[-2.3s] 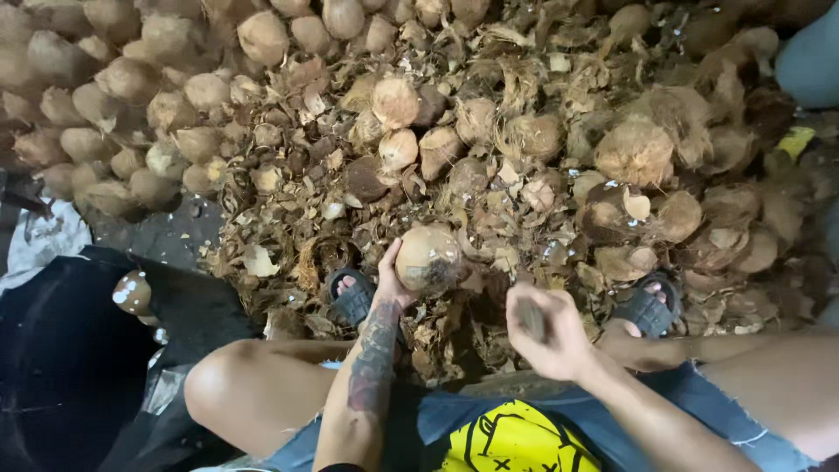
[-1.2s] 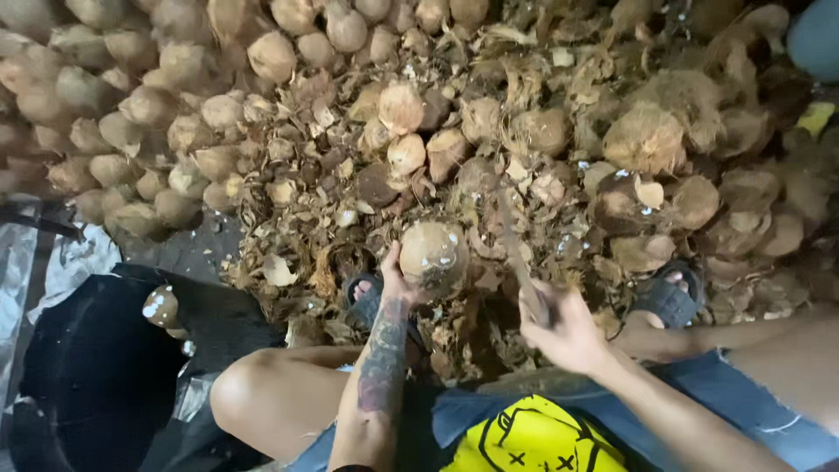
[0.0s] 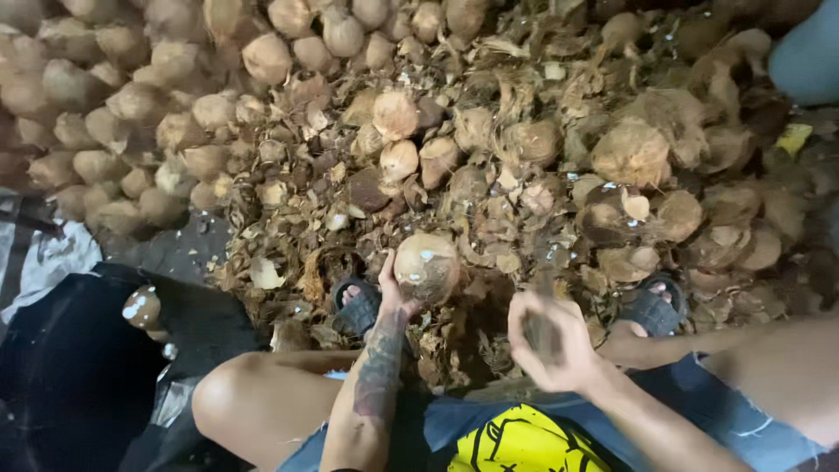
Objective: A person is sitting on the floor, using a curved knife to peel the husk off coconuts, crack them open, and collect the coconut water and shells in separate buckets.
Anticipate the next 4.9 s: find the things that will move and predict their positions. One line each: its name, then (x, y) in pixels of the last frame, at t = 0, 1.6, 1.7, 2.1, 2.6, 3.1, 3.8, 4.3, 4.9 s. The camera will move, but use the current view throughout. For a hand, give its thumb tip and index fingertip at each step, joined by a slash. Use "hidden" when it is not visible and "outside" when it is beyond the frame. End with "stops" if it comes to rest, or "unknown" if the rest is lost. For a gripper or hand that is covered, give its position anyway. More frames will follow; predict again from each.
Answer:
curved knife: (543, 321) (518, 330) (487, 300) (492, 304) (503, 304) (485, 302) (500, 308) (476, 300) (480, 300)
left hand: (393, 256)/(425, 252) (405, 253)/(427, 248) (406, 251)/(426, 247) (398, 252)/(423, 242) (385, 251)/(410, 244) (378, 252)/(404, 244) (383, 246)/(411, 239) (380, 250)/(404, 244) (379, 251)/(403, 247)
right hand: (510, 346)/(514, 345) (513, 372)/(533, 356) (493, 338)/(491, 329) (489, 366)/(487, 348) (499, 337)/(505, 348) (491, 343)/(493, 344) (497, 344)/(502, 357) (482, 342)/(491, 345) (493, 345)/(493, 350)

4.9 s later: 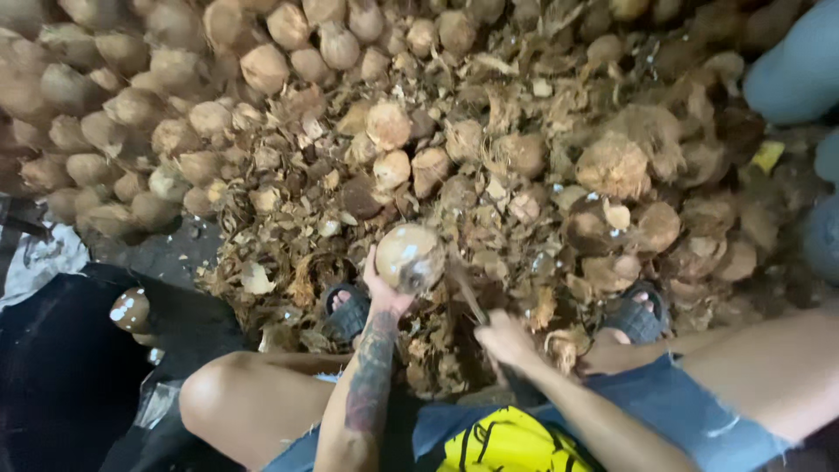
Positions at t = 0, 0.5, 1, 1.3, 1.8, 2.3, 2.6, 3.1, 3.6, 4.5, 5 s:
peeled coconut: (410, 258) (415, 266) (411, 262) (405, 255) (401, 256) (406, 254) (394, 246) (401, 247) (420, 260) (410, 254) (407, 249)
curved knife: (472, 302) (506, 335) (549, 348) (478, 301) (491, 318) (471, 297) (473, 283) (488, 286) (470, 292) (482, 294) (467, 281)
left hand: (373, 253)/(398, 250) (381, 261)/(410, 257) (379, 250)/(406, 249) (367, 250)/(396, 244) (364, 252)/(394, 242) (373, 253)/(397, 243) (355, 252)/(379, 238) (350, 252)/(387, 239) (399, 254)/(413, 253) (384, 252)/(398, 247) (382, 252)/(398, 248)
right hand: (485, 345)/(485, 351) (493, 340)/(493, 338) (483, 337)/(488, 328) (488, 348)/(492, 354) (484, 351)/(486, 358) (484, 338)/(484, 345) (481, 335)/(493, 356) (487, 328)/(492, 334) (472, 330)/(480, 311) (475, 335)/(482, 335) (477, 334)/(485, 330)

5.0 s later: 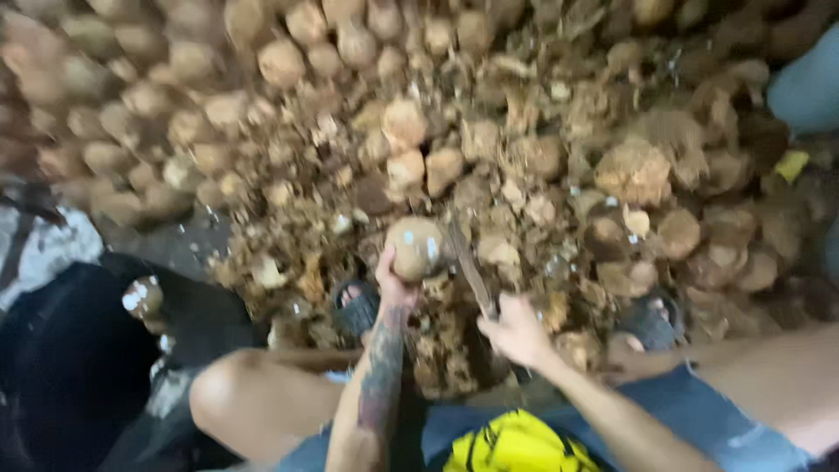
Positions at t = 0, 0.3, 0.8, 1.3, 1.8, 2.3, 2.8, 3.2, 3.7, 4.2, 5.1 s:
peeled coconut: (417, 248) (416, 254) (416, 256) (422, 256) (426, 250) (419, 245) (426, 253) (427, 265) (416, 256) (422, 258) (432, 274)
curved knife: (477, 283) (462, 287) (485, 264) (471, 294) (572, 284) (498, 285) (483, 297) (579, 270) (490, 291) (506, 302) (579, 308)
left hand: (392, 250)/(408, 247) (395, 249)/(407, 248) (384, 258)/(402, 250) (399, 259)/(416, 246) (397, 255)/(420, 240) (389, 246)/(405, 240) (390, 252)/(415, 243) (392, 250)/(423, 249) (381, 250)/(415, 242) (385, 248)/(418, 240) (403, 258)/(429, 258)
right hand: (484, 337)/(493, 333) (470, 332)/(478, 313) (463, 323)/(469, 326) (484, 342)/(484, 343) (493, 360)/(503, 359) (493, 320)/(502, 350) (487, 343)/(494, 354) (526, 326)/(528, 343) (503, 338)/(501, 347) (501, 339)/(508, 346) (518, 334)/(514, 339)

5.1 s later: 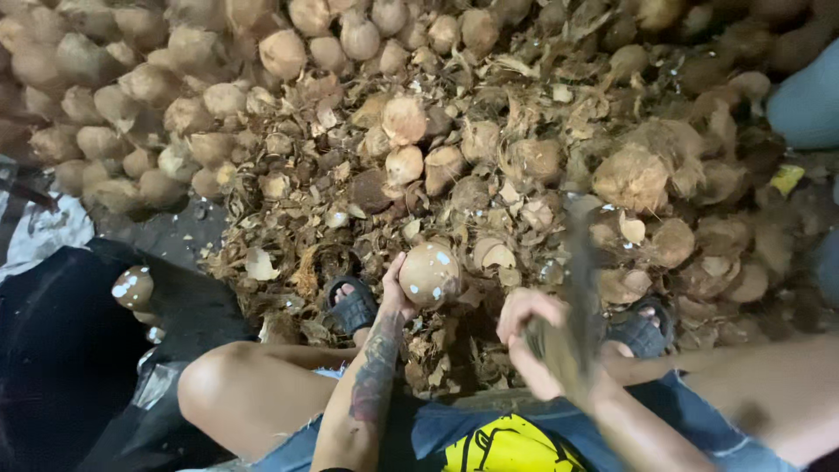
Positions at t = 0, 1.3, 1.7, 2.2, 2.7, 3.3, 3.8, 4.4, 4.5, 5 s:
peeled coconut: (430, 274) (426, 265) (422, 256) (419, 251) (428, 263) (415, 256) (418, 266) (418, 277) (418, 273) (426, 271)
curved knife: (577, 315) (479, 297) (458, 294) (476, 288) (472, 290) (533, 274) (469, 295) (537, 352) (482, 309) (524, 328)
left hand: (402, 257)/(427, 258) (405, 260)/(413, 245) (396, 254)/(413, 242) (379, 249)/(425, 245) (404, 253)/(428, 253) (373, 252)/(407, 240) (393, 261)/(409, 248) (388, 262)/(410, 255) (386, 258)/(409, 251) (398, 257)/(421, 254)
right hand: (514, 338)/(510, 342) (488, 342)/(490, 329) (467, 354)/(468, 348) (486, 344)/(475, 332) (490, 343)/(496, 330) (505, 368)/(512, 361) (486, 343)/(480, 338) (499, 354)/(503, 352) (490, 357)/(494, 348) (494, 345)/(496, 350)

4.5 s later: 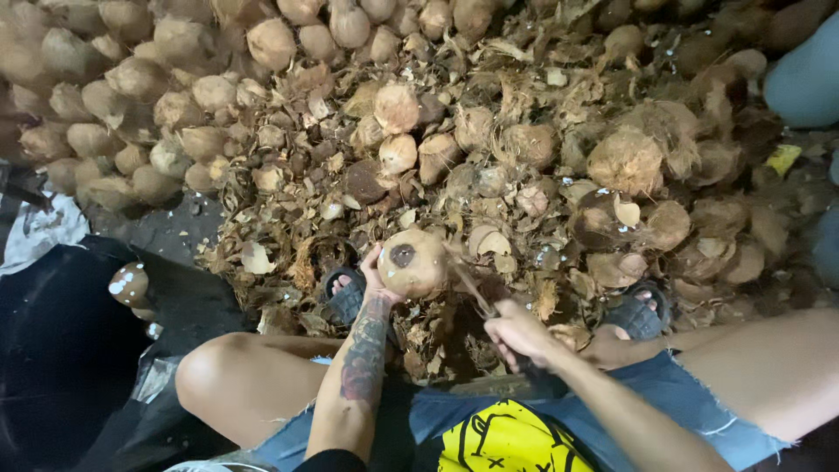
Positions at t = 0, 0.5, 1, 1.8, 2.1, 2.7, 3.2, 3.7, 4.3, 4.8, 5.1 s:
peeled coconut: (413, 264) (421, 262) (356, 214) outside outside outside outside outside outside outside outside
curved knife: (477, 296) (518, 313) (490, 290) outside outside outside outside outside stops
left hand: (380, 250)/(403, 243) (391, 249)/(415, 245) (310, 221)/(341, 201) outside outside outside outside outside outside outside outside
right hand: (487, 343)/(491, 335) (489, 331)/(491, 336) (479, 311)/(486, 323) outside outside outside outside outside/(310, 471) stops

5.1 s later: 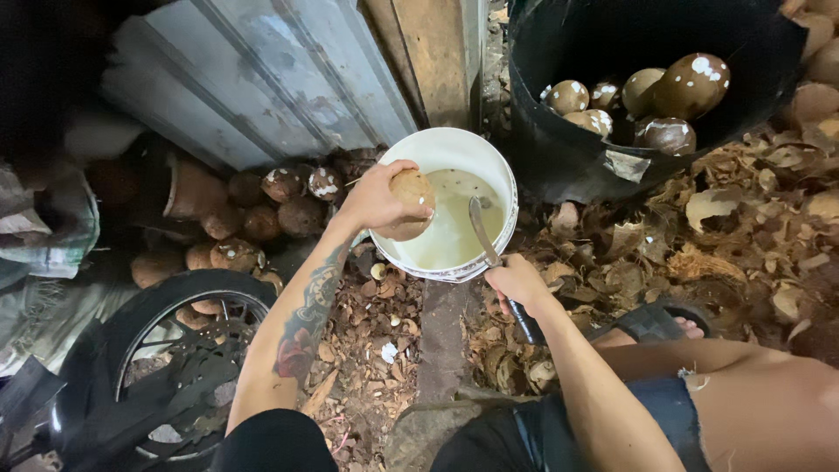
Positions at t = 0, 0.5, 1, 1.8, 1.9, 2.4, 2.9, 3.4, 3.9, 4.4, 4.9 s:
peeled coconut: (405, 202) (424, 197) (611, 129) outside outside outside (745, 58) (698, 111) (724, 110) hidden hidden
curved knife: (486, 245) (503, 234) outside outside outside hidden hidden hidden hidden outside outside
left hand: (434, 218)/(420, 174) (419, 178)/(412, 164) (576, 103)/(605, 103) outside outside outside (623, 147)/(585, 156) (627, 149)/(589, 155) (621, 147)/(585, 150) (644, 96)/(613, 96) outside
right hand: (495, 289)/(494, 293) (489, 275)/(488, 275) outside outside outside (816, 208)/outside (700, 108)/(757, 23) (693, 141)/(674, 90) (672, 117)/(671, 81) outside outside

